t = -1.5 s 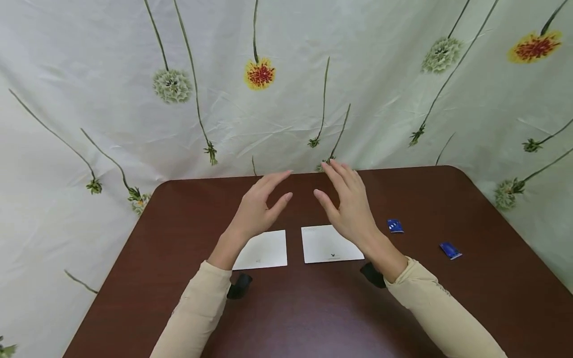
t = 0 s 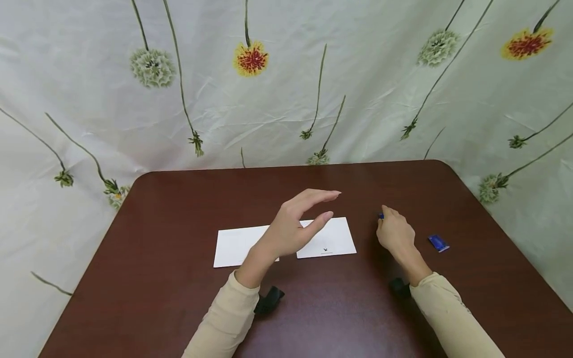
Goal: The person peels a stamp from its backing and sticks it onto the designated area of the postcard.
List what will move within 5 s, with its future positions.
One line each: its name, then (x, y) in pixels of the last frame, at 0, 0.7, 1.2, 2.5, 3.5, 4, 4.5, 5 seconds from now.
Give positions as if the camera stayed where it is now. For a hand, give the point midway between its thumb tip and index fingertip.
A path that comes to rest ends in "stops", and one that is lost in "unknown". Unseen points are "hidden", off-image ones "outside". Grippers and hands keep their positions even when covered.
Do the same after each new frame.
blue postage stamp: (381, 216) hidden hidden (370, 199) (322, 195) (313, 194) (310, 191) (307, 192)
white stamp backing paper: hidden hidden hidden (369, 200) hidden hidden hidden (306, 193)
left hand: (322, 205) (321, 204) (323, 205) (322, 206) (308, 204) (299, 197) (291, 191) (292, 184)
right hand: (369, 212) (373, 223) (377, 227) (362, 199) (314, 197) (302, 196) (296, 192) (295, 193)

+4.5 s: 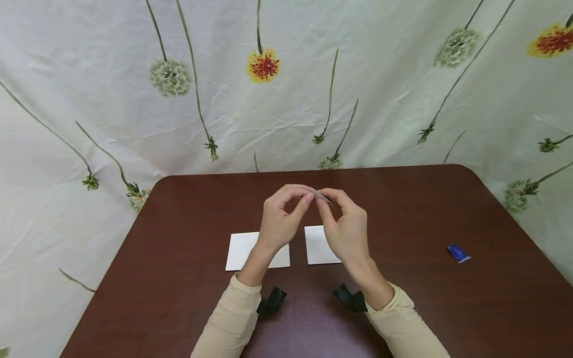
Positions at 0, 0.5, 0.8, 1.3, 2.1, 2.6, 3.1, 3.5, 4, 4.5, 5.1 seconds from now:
left hand: (301, 196) (302, 189) (303, 192) (304, 196) (306, 197) (306, 198) (305, 196) (309, 201) stops

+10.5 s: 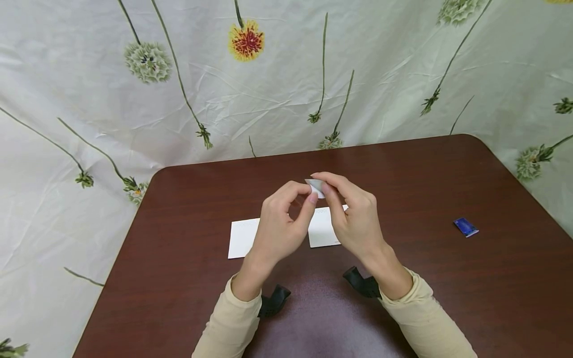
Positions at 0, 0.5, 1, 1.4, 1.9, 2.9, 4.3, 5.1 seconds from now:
blue postage stamp: (317, 185) (318, 186) (319, 187) (319, 188) (320, 187) (328, 180) stops
white stamp backing paper: (318, 193) (318, 194) (318, 195) (319, 196) (319, 196) (318, 193) (291, 172) (253, 160)
left hand: (303, 196) (303, 197) (303, 200) (303, 201) (304, 201) (302, 199) (277, 182) (241, 169)
right hand: (307, 180) (307, 181) (309, 181) (309, 180) (311, 180) (319, 172) (328, 169) (324, 170)

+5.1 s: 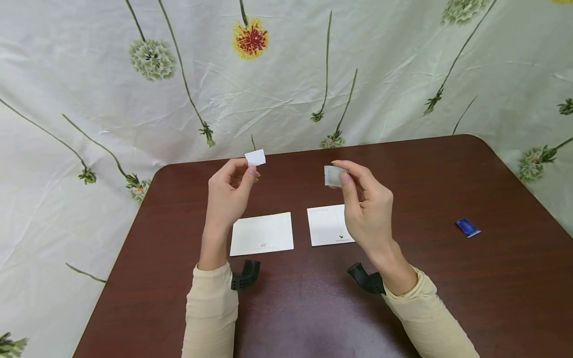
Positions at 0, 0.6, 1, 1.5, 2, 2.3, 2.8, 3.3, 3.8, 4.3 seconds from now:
white stamp backing paper: (256, 158) (231, 159) (220, 160) (211, 166) (204, 174) (199, 182) (196, 189) (195, 189) (207, 205) (207, 205)
left hand: (244, 167) (221, 167) (211, 169) (202, 173) (194, 180) (190, 187) (186, 192) (183, 193) (184, 191) (185, 189)

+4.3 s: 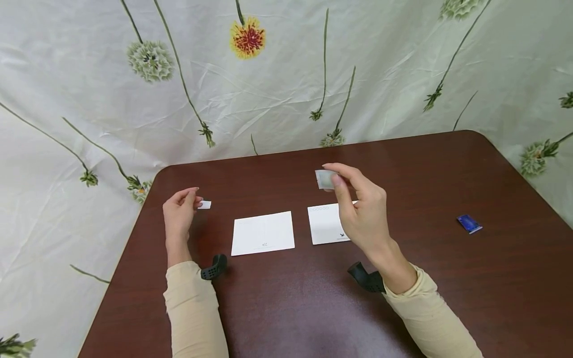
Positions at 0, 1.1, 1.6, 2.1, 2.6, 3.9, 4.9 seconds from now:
blue postage stamp: (326, 179) (325, 179) (324, 180) (322, 181) (318, 185) (315, 186) (311, 184)
left hand: (185, 189) (183, 162) (203, 166) (268, 189) (295, 199) stops
right hand: (318, 171) (319, 171) (317, 173) (315, 174) (309, 178) (305, 181) (301, 185)

